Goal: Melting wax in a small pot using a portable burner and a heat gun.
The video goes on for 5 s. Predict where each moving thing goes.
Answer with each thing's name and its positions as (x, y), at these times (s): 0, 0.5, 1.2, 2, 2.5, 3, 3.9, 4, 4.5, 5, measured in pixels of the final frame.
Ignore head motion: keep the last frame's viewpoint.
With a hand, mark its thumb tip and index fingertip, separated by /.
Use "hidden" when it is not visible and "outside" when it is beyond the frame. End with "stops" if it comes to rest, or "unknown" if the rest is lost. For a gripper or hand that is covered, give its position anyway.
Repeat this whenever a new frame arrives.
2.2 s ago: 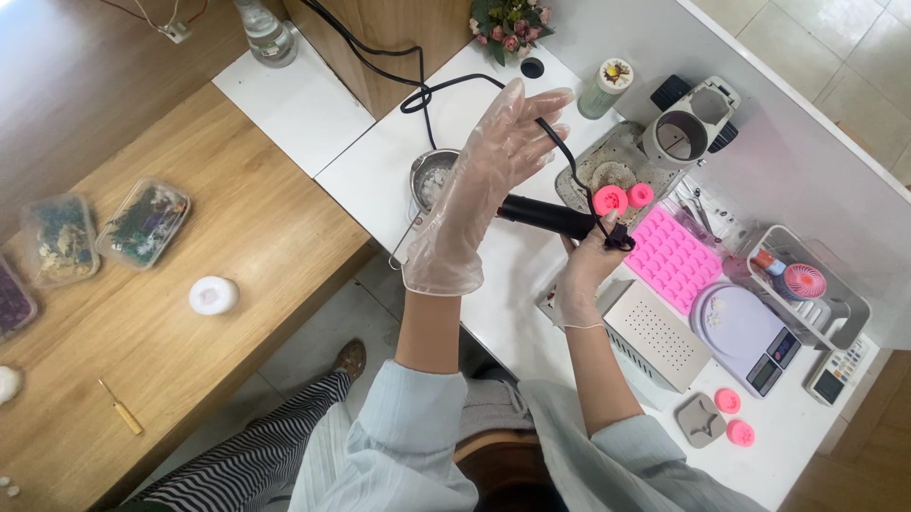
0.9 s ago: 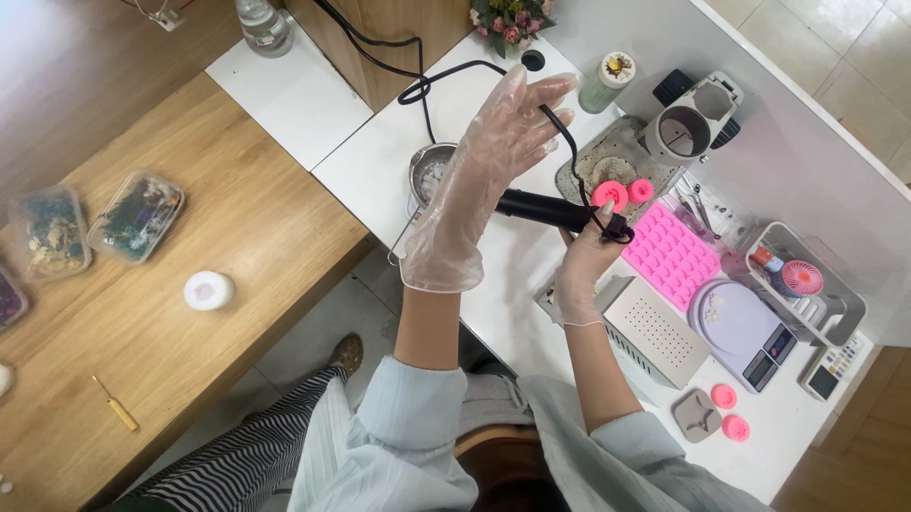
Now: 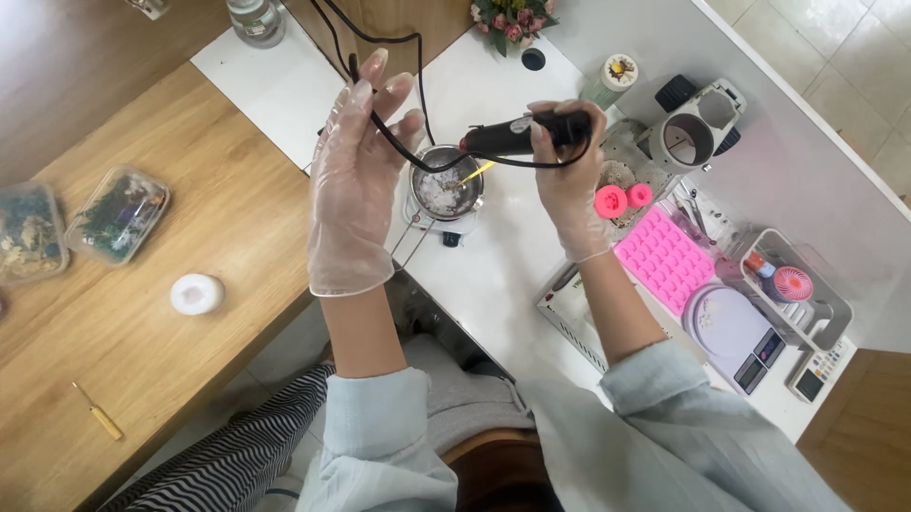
black heat gun with red nozzle and power cord: (521, 135) (428, 218) (433, 205) (435, 200) (434, 200) (433, 199) (441, 199) (446, 197) (520, 84) (504, 92)
left hand: (355, 93)/(373, 65) (274, 142)/(301, 125) (312, 155)/(344, 148) (291, 160)/(328, 146) (236, 161)/(300, 126) (241, 162)/(303, 127) (241, 162)/(302, 124) (241, 162)/(304, 124) (261, 131)/(335, 74) (286, 126)/(355, 79)
right hand: (539, 126)/(569, 111) (415, 268)/(415, 239) (420, 240)/(407, 225) (419, 238)/(407, 222) (418, 240)/(404, 219) (416, 245)/(402, 220) (411, 245)/(410, 215) (417, 238)/(418, 205) (528, 42)/(562, 22) (507, 41)/(542, 25)

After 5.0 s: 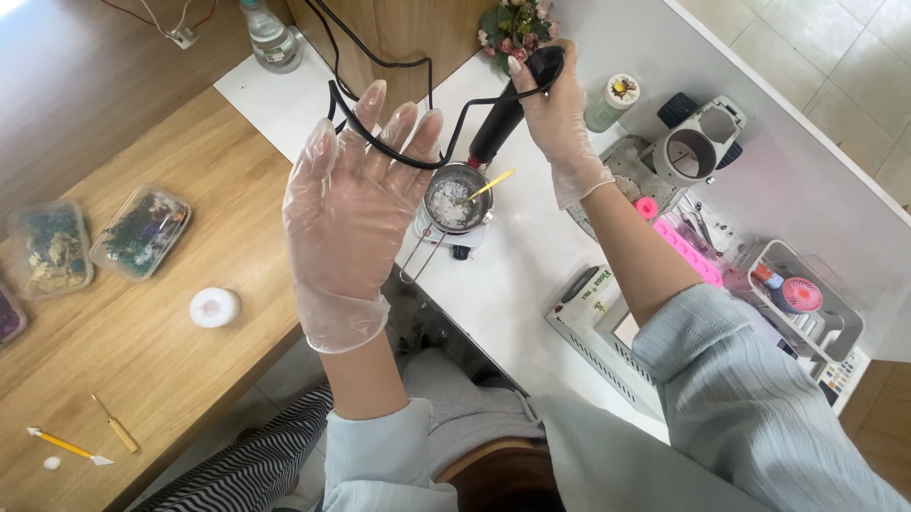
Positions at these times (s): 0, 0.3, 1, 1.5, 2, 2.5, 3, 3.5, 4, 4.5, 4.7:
black heat gun with red nozzle and power cord: (510, 110) (512, 115) (510, 121) (479, 120) (473, 122) (469, 122) (463, 127) (455, 136) (449, 142) (445, 147) (448, 140)
left hand: (313, 137)/(375, 96) (315, 136)/(376, 96) (305, 140)/(368, 102) (274, 147)/(340, 111) (272, 145)/(338, 108) (271, 146)/(335, 110) (271, 147)/(331, 111) (268, 150)/(329, 116) (265, 157)/(324, 121) (264, 162)/(322, 124) (275, 162)/(330, 126)
right hand: (513, 63)/(545, 47) (512, 74)/(545, 55) (505, 88)/(539, 65) (474, 84)/(504, 70) (466, 85)/(496, 68) (459, 89)/(489, 68) (453, 94)/(484, 74) (443, 106)/(472, 84) (436, 116)/(462, 91) stops

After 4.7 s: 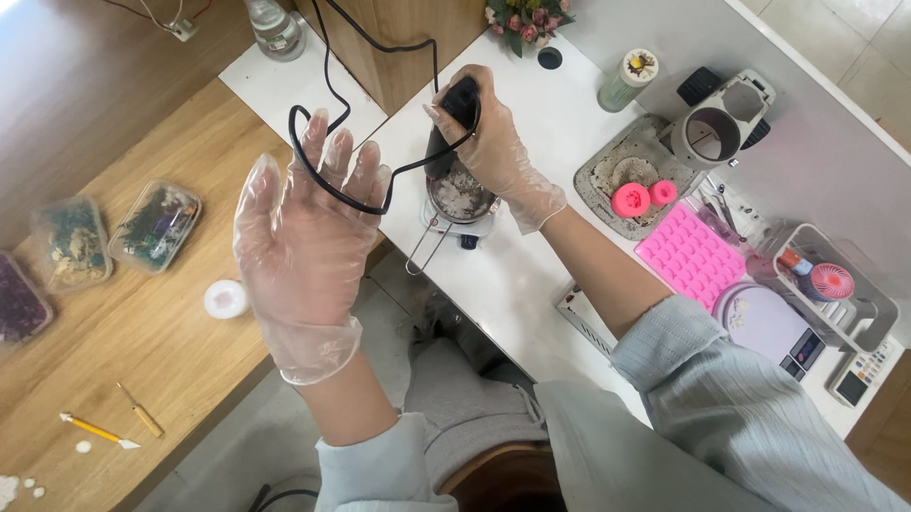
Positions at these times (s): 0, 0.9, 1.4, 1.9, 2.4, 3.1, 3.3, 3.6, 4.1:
left hand: (257, 169)/(315, 127) (277, 144)/(328, 107) (279, 140)/(329, 104) (276, 151)/(323, 110) (262, 165)/(316, 124) (257, 182)/(310, 134) (258, 183)/(307, 137) (259, 185)/(309, 138) (263, 187)/(312, 146)
right hand: (430, 108)/(457, 82) (430, 106)/(452, 73) (432, 109)/(453, 80) (428, 113)/(450, 81) (425, 121)/(448, 87) (419, 132)/(443, 91) (421, 134)/(443, 99) (429, 130)/(453, 97) (432, 136)/(454, 106)

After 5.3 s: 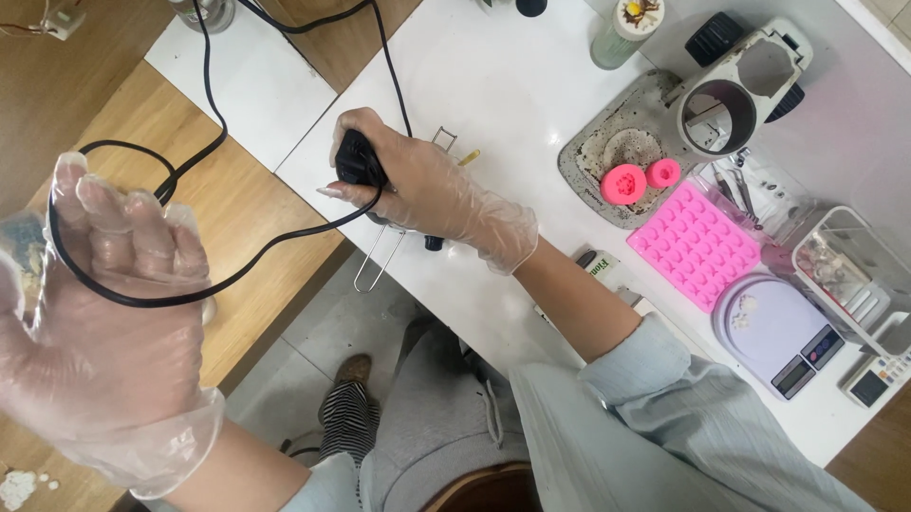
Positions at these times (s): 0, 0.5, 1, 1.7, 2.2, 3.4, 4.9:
black heat gun with red nozzle and power cord: (364, 168) (369, 172) (362, 170) (365, 167) (359, 175) (387, 154) (398, 143)
left hand: outside/(78, 213) outside/(81, 210) outside/(84, 214) (17, 275)/(106, 204) (18, 266)/(99, 202) (16, 237)/(106, 175) (60, 193)/(141, 145)
right hand: (330, 194)/(344, 140) (332, 196)/(350, 148) (329, 196)/(345, 142) (332, 191)/(349, 140) (326, 201)/(341, 146) (346, 151)/(375, 103) (361, 127)/(389, 83)

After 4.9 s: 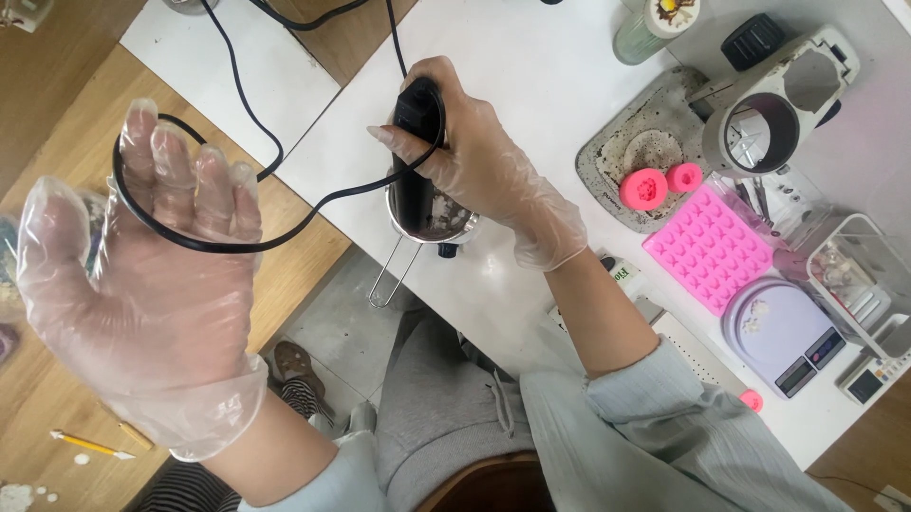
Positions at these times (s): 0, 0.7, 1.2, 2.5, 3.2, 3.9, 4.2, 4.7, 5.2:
black heat gun with red nozzle and power cord: (416, 154) (421, 154) (422, 162) (535, 228) (531, 205) (470, 191) (467, 183) (462, 187) (456, 197)
left hand: (48, 216)/(138, 158) (39, 222)/(131, 161) outside/(106, 136) (138, 272)/(192, 233) (117, 309)/(214, 199) (71, 233)/(144, 179) (77, 231)/(155, 169) (83, 231)/(152, 176) (88, 246)/(146, 195)
right hand: (378, 137)/(407, 90) (384, 137)/(413, 92) (381, 146)/(416, 99) (577, 196)/(619, 186) (549, 178)/(600, 168) (448, 173)/(497, 138) (446, 167)/(494, 135) (440, 171)/(490, 136) (447, 169)/(494, 142)

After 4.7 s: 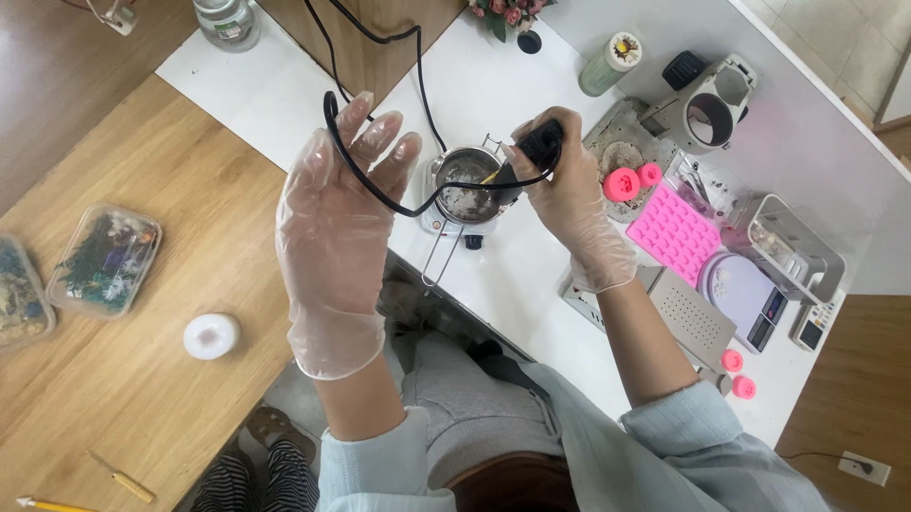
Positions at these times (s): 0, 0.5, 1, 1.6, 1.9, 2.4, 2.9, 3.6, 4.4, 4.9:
black heat gun with red nozzle and power cord: (522, 162) (522, 169) (515, 168) (525, 168) (525, 169) (521, 170) (378, 182) (277, 220) (281, 233) (281, 250)
left hand: (311, 146)/(348, 116) (318, 155)/(349, 126) (335, 207)/(361, 166) (348, 244)/(371, 211) (358, 253)/(387, 217) (362, 253)/(393, 222) (334, 274)/(336, 251) (338, 356)/(356, 336) (337, 358)/(358, 343) (433, 284)/(390, 258)
right hand: (506, 150)/(544, 121) (516, 145)/(551, 123) (518, 142)/(547, 121) (519, 139)/(547, 118) (517, 138)/(545, 116) (514, 139)/(534, 124) (459, 129)/(438, 142) (344, 228)/(321, 241) (326, 265)/(304, 271) (549, 160)/(591, 142)

